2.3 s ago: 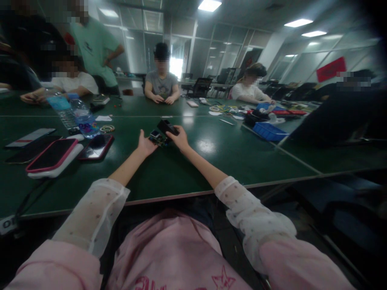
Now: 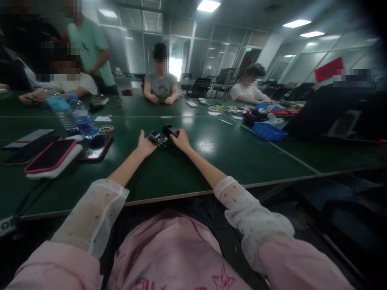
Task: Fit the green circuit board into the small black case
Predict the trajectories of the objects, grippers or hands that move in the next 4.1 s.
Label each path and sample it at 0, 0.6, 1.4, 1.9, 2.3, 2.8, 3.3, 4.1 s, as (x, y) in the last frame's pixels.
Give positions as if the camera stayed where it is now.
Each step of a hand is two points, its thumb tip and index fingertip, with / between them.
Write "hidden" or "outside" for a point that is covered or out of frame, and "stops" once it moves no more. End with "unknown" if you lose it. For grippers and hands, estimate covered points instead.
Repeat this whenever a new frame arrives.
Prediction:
small black case: (171, 131) (159, 132) (158, 137) stops
right hand: (171, 135)/(175, 130) (159, 137)/(164, 130) (158, 143)/(162, 132) stops

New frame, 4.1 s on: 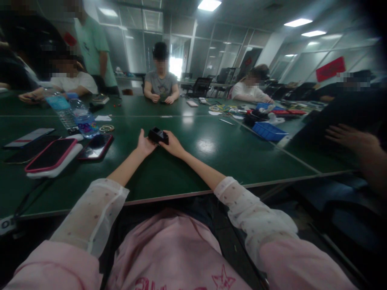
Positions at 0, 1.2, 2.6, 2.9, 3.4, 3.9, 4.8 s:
small black case: (158, 136) (160, 132) (171, 134) (171, 134) (171, 134) (171, 133) (160, 131)
right hand: (160, 143)/(162, 131) (161, 139)/(164, 128) (173, 138)/(175, 130) (173, 139)/(174, 130) (172, 138)/(175, 130) (172, 136)/(174, 128) (161, 135)/(163, 126)

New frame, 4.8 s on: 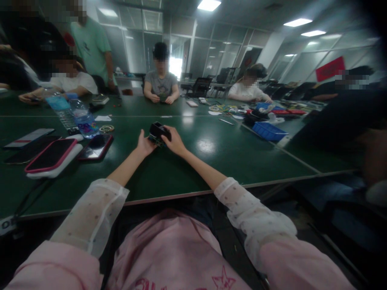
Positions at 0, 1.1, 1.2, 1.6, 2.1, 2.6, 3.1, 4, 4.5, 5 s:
right hand: (161, 135)/(163, 126) (161, 146)/(159, 133) (161, 146)/(159, 133) (160, 146)/(159, 133) (161, 147)/(159, 133) (161, 146)/(159, 133) (161, 145)/(159, 132) (161, 144)/(160, 130) (161, 142)/(161, 129) (162, 139)/(164, 126)

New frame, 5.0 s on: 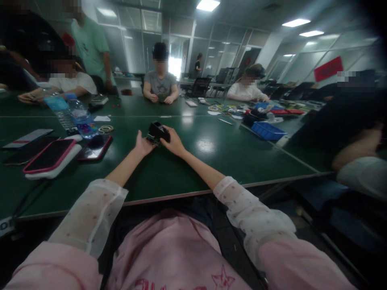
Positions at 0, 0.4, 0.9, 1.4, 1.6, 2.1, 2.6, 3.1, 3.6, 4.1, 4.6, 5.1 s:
small black case: (159, 131) (168, 126) (171, 133) (171, 132) (171, 132) (171, 133) (167, 126) (158, 132) (156, 137) stops
left hand: (140, 130)/(153, 132) (140, 130)/(153, 132) (141, 130)/(153, 132) (141, 130)/(153, 132) (141, 130)/(154, 132) (141, 130)/(153, 132) (141, 130)/(153, 132) (141, 130)/(152, 132) (140, 130)/(154, 131) (140, 128)/(152, 130) (150, 128)/(153, 129) (151, 129)/(152, 129)
right hand: (161, 139)/(163, 126) (169, 133)/(173, 121) (172, 138)/(174, 128) (173, 135)/(175, 128) (172, 136)/(175, 128) (172, 138)/(174, 129) (169, 130)/(171, 123) (160, 136)/(160, 127) (159, 142)/(158, 131) stops

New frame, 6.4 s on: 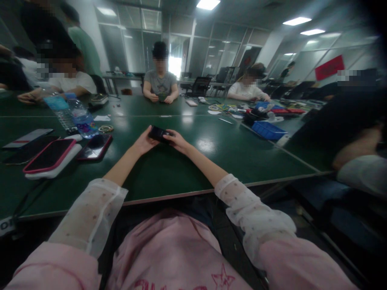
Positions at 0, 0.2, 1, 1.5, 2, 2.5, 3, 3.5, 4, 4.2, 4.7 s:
small black case: (160, 135) (161, 134) (160, 137) (161, 137) (162, 136) (162, 137) (162, 137) (162, 136) (164, 133) (165, 133) (169, 125)
right hand: (163, 136)/(166, 130) (165, 133)/(168, 129) (165, 133)/(165, 132) (162, 142)/(164, 133) (163, 143)/(164, 133) (163, 143)/(164, 133) (163, 142)/(165, 133) (163, 141)/(165, 132) (163, 139)/(166, 130) (164, 138)/(167, 130) (169, 130)/(173, 123)

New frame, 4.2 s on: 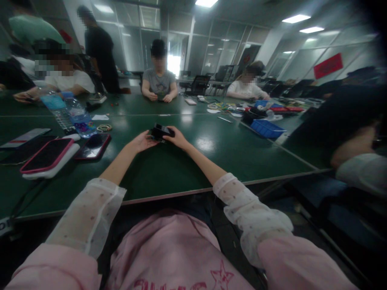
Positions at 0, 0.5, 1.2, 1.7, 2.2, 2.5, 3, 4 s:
small black case: (163, 131) (167, 124) (175, 131) (175, 130) (175, 130) (175, 130) (174, 130) (170, 124)
right hand: (162, 137)/(165, 128) (168, 128)/(172, 122) (177, 134)/(182, 129) (176, 134)/(182, 129) (177, 134)/(182, 129) (176, 135)/(181, 129) (176, 131)/(182, 126) (171, 126)/(174, 121)

